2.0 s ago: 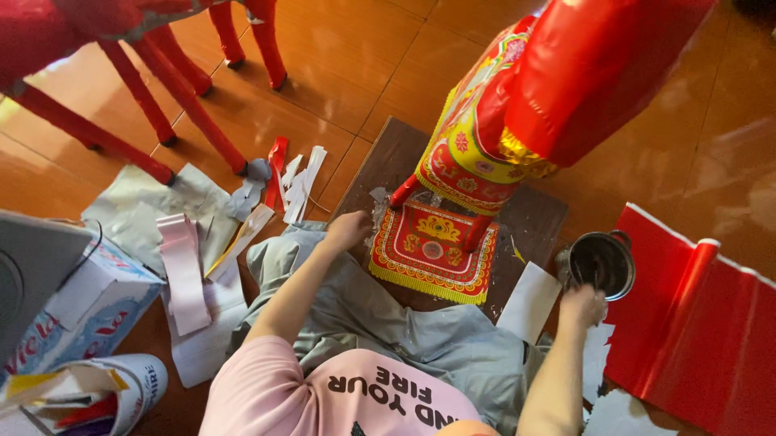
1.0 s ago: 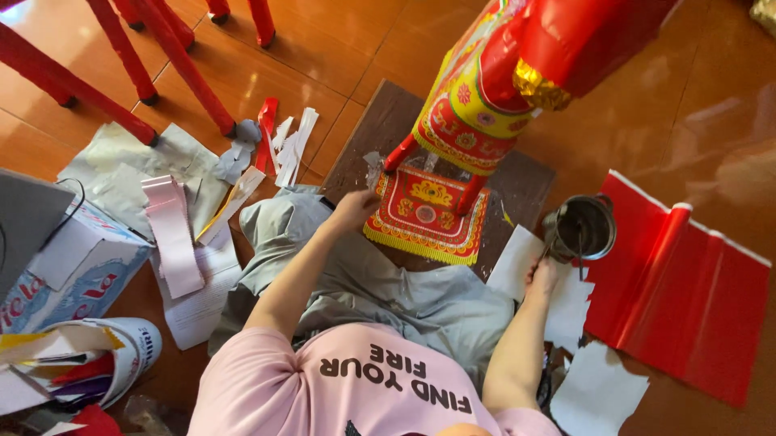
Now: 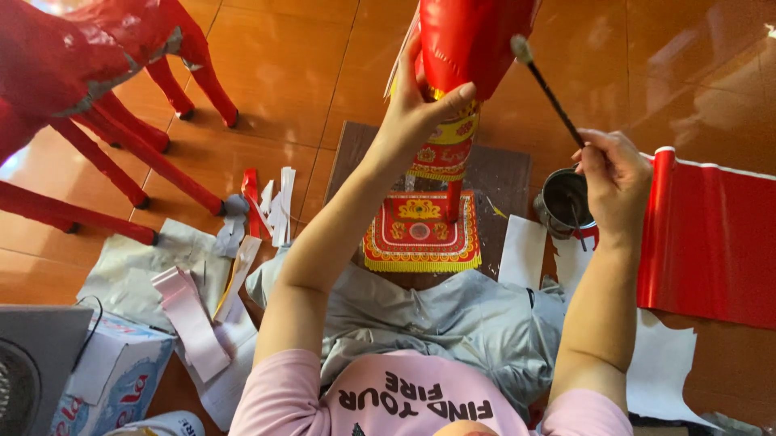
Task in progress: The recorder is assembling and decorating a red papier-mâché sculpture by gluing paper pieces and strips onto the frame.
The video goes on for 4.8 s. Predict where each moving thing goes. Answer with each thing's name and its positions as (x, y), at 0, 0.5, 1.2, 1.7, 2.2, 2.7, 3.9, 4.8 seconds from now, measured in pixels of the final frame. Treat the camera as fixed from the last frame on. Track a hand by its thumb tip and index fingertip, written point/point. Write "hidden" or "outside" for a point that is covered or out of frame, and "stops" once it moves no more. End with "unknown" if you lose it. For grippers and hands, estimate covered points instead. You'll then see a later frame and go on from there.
long dark glue brush: (558, 107) (551, 87) (536, 104) (556, 26) (515, 12) hidden hidden (650, 13)
left hand: (470, 92)/(427, 28) (465, 89)/(432, 33) (467, 88)/(447, 40) (487, 89)/(482, 68) (498, 90)/(491, 61) (501, 95)/(493, 63) (500, 95)/(491, 76) (496, 96)/(487, 71)
right hand: (591, 138)/(584, 131) (566, 127)/(562, 121) (547, 124)/(545, 123) (624, 74)/(612, 55) (621, 66)/(599, 53) (648, 71)/(622, 61) (682, 92)/(665, 83) (673, 55)/(658, 33)

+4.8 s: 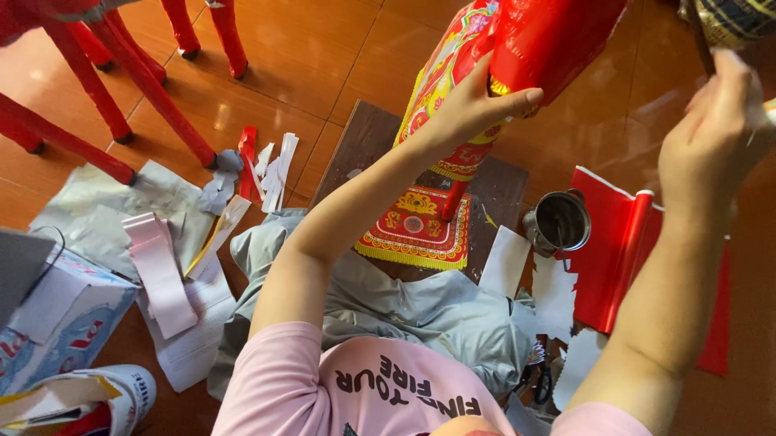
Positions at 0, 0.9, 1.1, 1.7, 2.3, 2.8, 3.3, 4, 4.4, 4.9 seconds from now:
long dark glue brush: (703, 46) (624, 73) (608, 78) (677, 55) (565, 227) (577, 241) (545, 201) (496, 162) (473, 158) (505, 176)
left hand: (536, 95)/(527, 69) (531, 91)/(501, 27) (531, 94)/(502, 32) (536, 90)/(506, 31) (462, 165)/(461, 119) (370, 216)/(375, 212) (387, 393)/(441, 389) (295, 435)/outside (393, 144)/(424, 153) (472, 89)/(511, 83)
right hand: (713, 92)/(706, 68) (736, 74)/(731, 57) (666, 110)/(664, 103) (674, 105)/(679, 94) (566, 244)/(569, 239) (561, 250)/(563, 245) (530, 233)/(523, 223) (476, 216)/(471, 205) (458, 205)/(460, 197) (483, 226)/(486, 216)

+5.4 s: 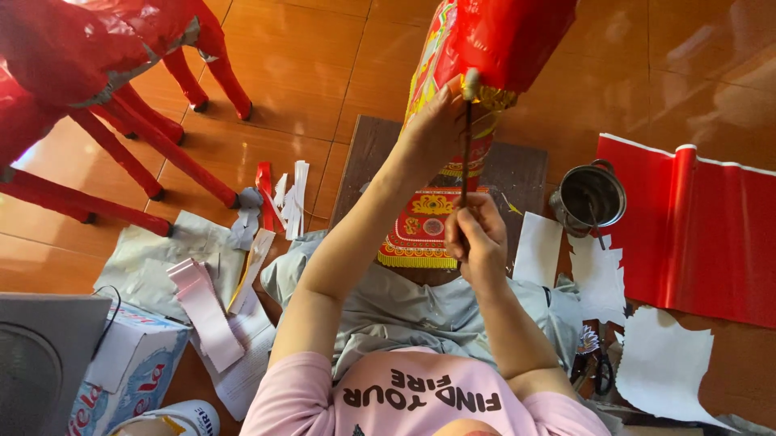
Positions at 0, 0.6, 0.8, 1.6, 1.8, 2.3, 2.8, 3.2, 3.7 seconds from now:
long dark glue brush: (467, 157) (509, 156) (513, 152) (478, 155) (541, 138) (533, 105) (588, 207) (579, 196) (519, 78)
left hand: (444, 90)/(476, 74) (466, 93)/(480, 76) (464, 93)/(478, 76) (459, 90)/(477, 78) (454, 88)/(472, 75) (459, 95)/(473, 80) (417, 186)/(424, 171) (335, 224)/(326, 215) (330, 215)/(321, 215)
right hand: (470, 211)/(464, 204) (500, 202)/(488, 195) (502, 199)/(492, 194) (469, 198)/(472, 192) (509, 180)/(512, 175) (541, 144)/(533, 141) (590, 235)/(587, 230) (582, 219)/(579, 211) (521, 117)/(522, 99)

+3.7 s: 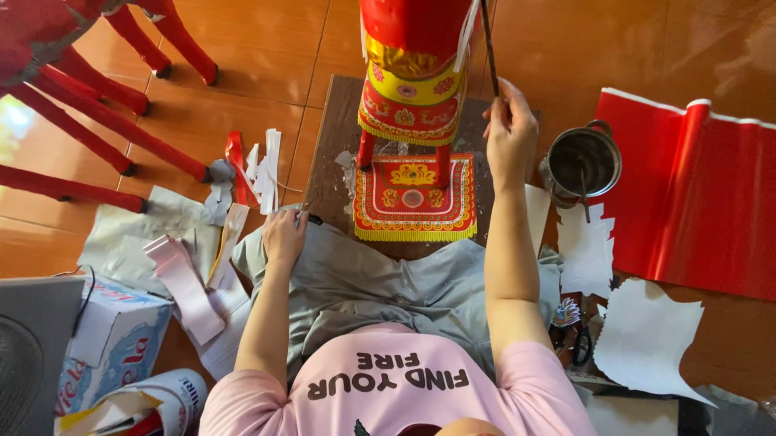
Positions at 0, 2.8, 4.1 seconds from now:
left hand: (307, 214)/(298, 215) (327, 184)/(331, 178) (325, 193)/(328, 186)
right hand: (495, 100)/(495, 79) (529, 190)/(530, 192) (575, 306)/(574, 306)

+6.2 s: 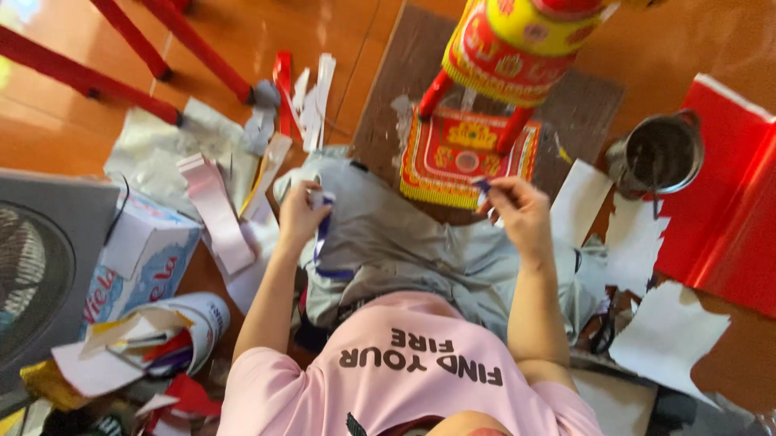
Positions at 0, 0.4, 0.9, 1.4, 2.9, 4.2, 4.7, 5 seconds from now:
blue scalloped paper strip: (484, 189) (435, 182) (539, 68) outside outside outside outside outside
blue paper strip with white back: (320, 242) (349, 228) stops
left hand: (329, 209)/(316, 189) (430, 190)/(430, 173) outside outside outside outside outside unknown
right hand: (492, 189)/(488, 187) (438, 194)/(435, 185) (740, 168)/(746, 172) outside outside outside outside (548, 97)/(553, 94)

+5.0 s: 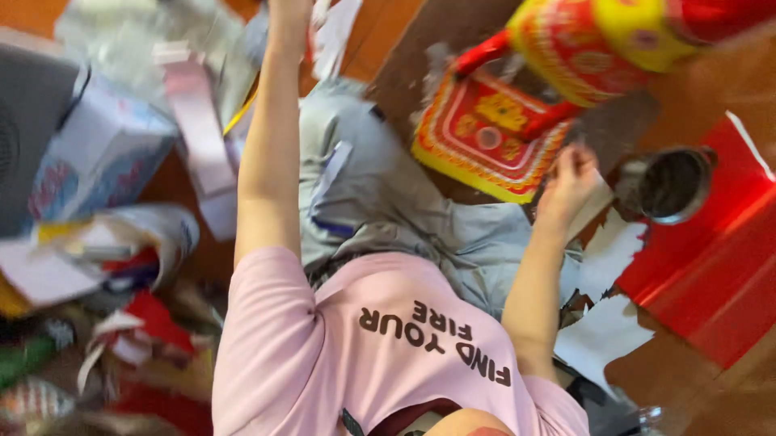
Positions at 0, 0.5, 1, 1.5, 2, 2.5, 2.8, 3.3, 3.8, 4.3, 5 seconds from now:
small white paper strip: hidden (333, 48) (337, 42) (335, 33) (331, 14) (377, 100) (429, 134) (422, 149) (428, 146) (452, 162) (483, 192)
right hand: (573, 147)/(579, 145) (463, 165)/(458, 161) (448, 180)/(448, 177) (440, 188)/(450, 185) (434, 180)/(446, 179) (428, 174)/(430, 168) (448, 160)/(440, 155) (461, 166)/(473, 168) (465, 165)/(475, 173) (445, 185)/(445, 183) (498, 194)/(509, 190)

